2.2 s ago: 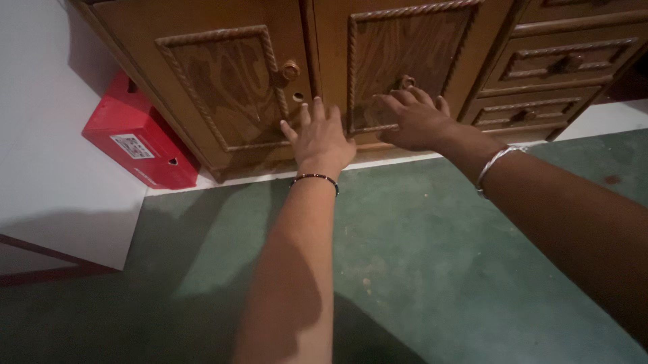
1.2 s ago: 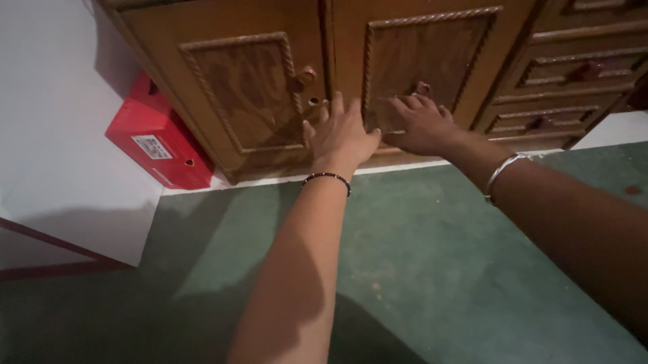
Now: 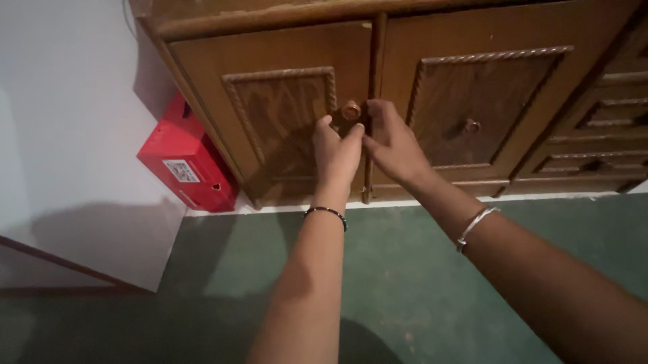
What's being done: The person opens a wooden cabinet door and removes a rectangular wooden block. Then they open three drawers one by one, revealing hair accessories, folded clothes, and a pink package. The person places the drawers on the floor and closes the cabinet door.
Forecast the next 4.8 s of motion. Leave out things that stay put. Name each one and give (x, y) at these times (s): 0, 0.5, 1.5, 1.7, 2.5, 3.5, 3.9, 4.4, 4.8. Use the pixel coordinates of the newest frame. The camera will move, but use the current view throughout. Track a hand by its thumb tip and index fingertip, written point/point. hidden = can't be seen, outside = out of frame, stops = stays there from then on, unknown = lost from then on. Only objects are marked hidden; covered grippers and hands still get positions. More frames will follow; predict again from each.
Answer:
left hand: (359, 126)/(328, 117) (365, 125)/(352, 109) (355, 108)/(360, 100) (356, 108)/(360, 102) (347, 102)/(362, 101) (340, 113)/(347, 108) (349, 119)/(345, 115) (339, 129)/(323, 108) (337, 93)/(347, 26)
right hand: (362, 136)/(371, 103) (356, 143)/(364, 101) (351, 143)/(354, 104) (351, 142)/(354, 104) (352, 98)/(377, 37) (345, 98)/(373, 26) (345, 102)/(375, 29) (348, 95)/(362, 27) (355, 97)/(362, 31)

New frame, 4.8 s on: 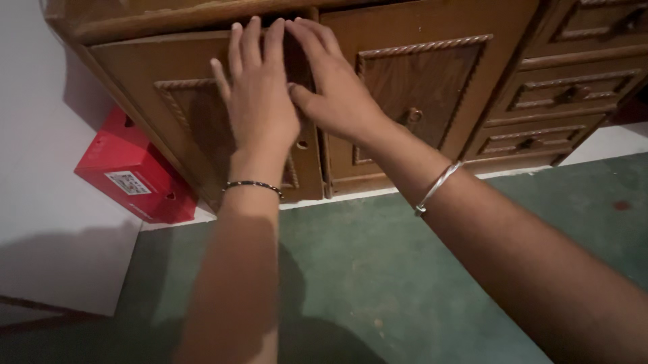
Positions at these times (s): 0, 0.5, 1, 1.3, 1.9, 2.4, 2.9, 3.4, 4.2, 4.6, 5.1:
hinged wooden cabinet door: (217, 129) (215, 129) (222, 129) (221, 131) (227, 131) (222, 134) (223, 134) (220, 131) (222, 140) (244, 144) (224, 158)
left hand: (276, 88)/(276, 16) (287, 99)/(257, 26) (305, 127)/(278, 123) (302, 128)/(292, 130) (305, 120)/(289, 136) (295, 125)/(284, 126) (280, 121)/(262, 88) (297, 117)/(260, 95) (243, 90)/(204, 83) (219, 55)/(179, 65) (200, 80)/(172, 72)
right hand: (295, 91)/(291, 21) (293, 85)/(289, 27) (294, 86)/(288, 25) (295, 83)/(286, 32) (296, 91)/(285, 34) (295, 98)/(282, 35) (294, 99)/(282, 36) (292, 93)/(279, 33) (276, 104)/(269, 58) (271, 98)/(254, 74) (195, 135)/(187, 112)

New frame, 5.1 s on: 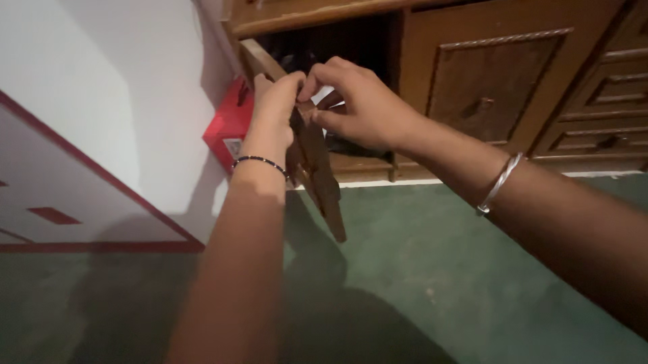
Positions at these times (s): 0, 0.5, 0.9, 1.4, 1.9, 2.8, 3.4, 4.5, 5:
hinged wooden cabinet door: (304, 147) (297, 135) (276, 135) (268, 137) (243, 137) (226, 135) stops
pull-out wooden storage stool: (490, 89) (490, 89) (490, 89) (490, 89) (490, 89) (490, 89) (490, 89) (486, 75) (497, 73)
left hand: (303, 77)/(276, 71) (279, 72)/(283, 69) (241, 82)/(245, 78) (206, 93)/(207, 76) (167, 94)/(172, 83) (347, 86)/(345, 23) (502, 87)/(479, 72) (485, 102)/(477, 90) (498, 91)/(490, 97)
right hand: (309, 116)/(305, 97) (276, 127)/(259, 101) (252, 176)/(229, 110) (263, 168)/(241, 107) (263, 167)/(259, 108) (358, 110)/(346, 67) (492, 78)/(499, 57) (491, 87)/(481, 87) (503, 90)/(496, 92)

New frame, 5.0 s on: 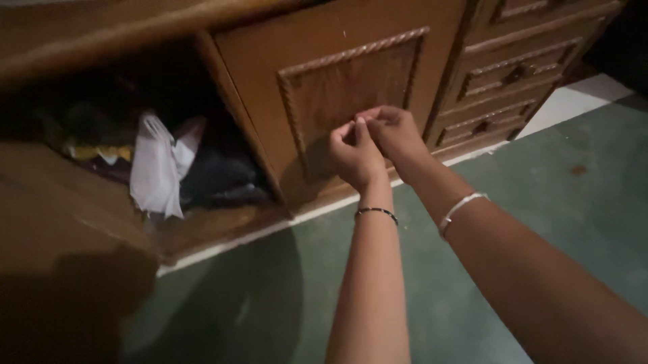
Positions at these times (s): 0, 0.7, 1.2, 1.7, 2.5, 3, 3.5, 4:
pull-out wooden storage stool: (349, 106) (346, 109) (347, 112) (346, 115) (350, 116) (342, 118) (343, 121) (359, 129)
left hand: (359, 119)/(354, 125) (356, 119)/(352, 128) (358, 125)/(354, 133) (358, 127)/(354, 137) (347, 141)/(354, 139) (346, 138)/(350, 139) (349, 142)/(352, 146) (350, 146)/(359, 152)
right hand: (364, 117)/(359, 119) (362, 122)/(356, 124) (366, 124)/(359, 124) (367, 126)/(358, 127) (356, 139)/(365, 135) (354, 137)/(360, 134) (356, 144)/(364, 142) (366, 144)/(378, 150)

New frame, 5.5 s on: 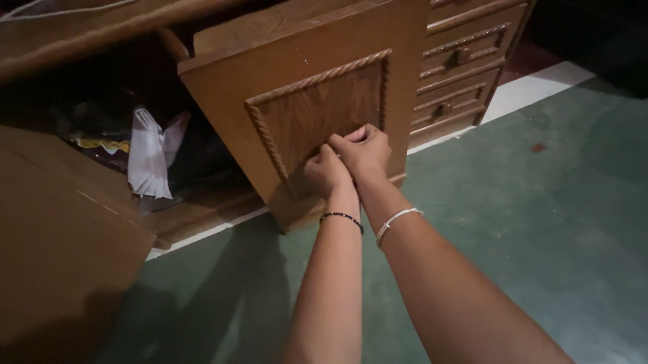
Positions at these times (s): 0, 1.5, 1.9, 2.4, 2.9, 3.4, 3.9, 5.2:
pull-out wooden storage stool: (319, 126) (333, 135) (341, 154) (359, 228) (384, 268) outside stops
brown rectangular padded lid: (273, 24) (273, 24) (273, 24) (273, 24) (273, 24) (273, 24) (273, 24) (336, 131)
left hand: (325, 146)/(336, 152) (339, 147)/(352, 157) (344, 162)/(354, 169) (360, 242)/(359, 243) (385, 279)/(369, 287) (566, 334)/(535, 295) outside (203, 129)/(176, 155)
right hand: (336, 139)/(352, 145) (349, 142)/(346, 155) (359, 162)/(355, 173) (377, 247)/(364, 256) (400, 277)/(389, 284) (461, 255)/(437, 266) (495, 0)/(434, 27) (463, 64)/(482, 52)

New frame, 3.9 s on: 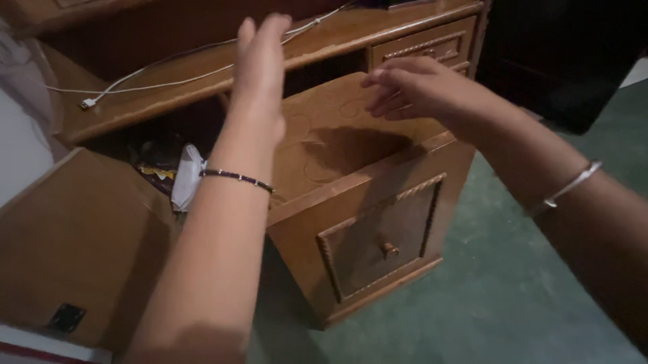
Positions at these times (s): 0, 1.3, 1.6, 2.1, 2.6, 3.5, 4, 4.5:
brown rectangular padded lid: (339, 136) (325, 139) (326, 141) (320, 117) (360, 79) outside outside outside
left hand: (290, 12)/(246, 10) (250, 139)/(228, 159) (250, 142)/(240, 156) (227, 94)/(227, 123) (248, 3)/(240, 29) (634, 134)/(608, 161) (610, 283)/(591, 293) (587, 309)/(570, 320)
right hand: (382, 72)/(368, 82) (398, 102)/(411, 95) (395, 97)/(414, 107) (407, 66)/(413, 69) (456, 31)/(452, 42) outside outside outside

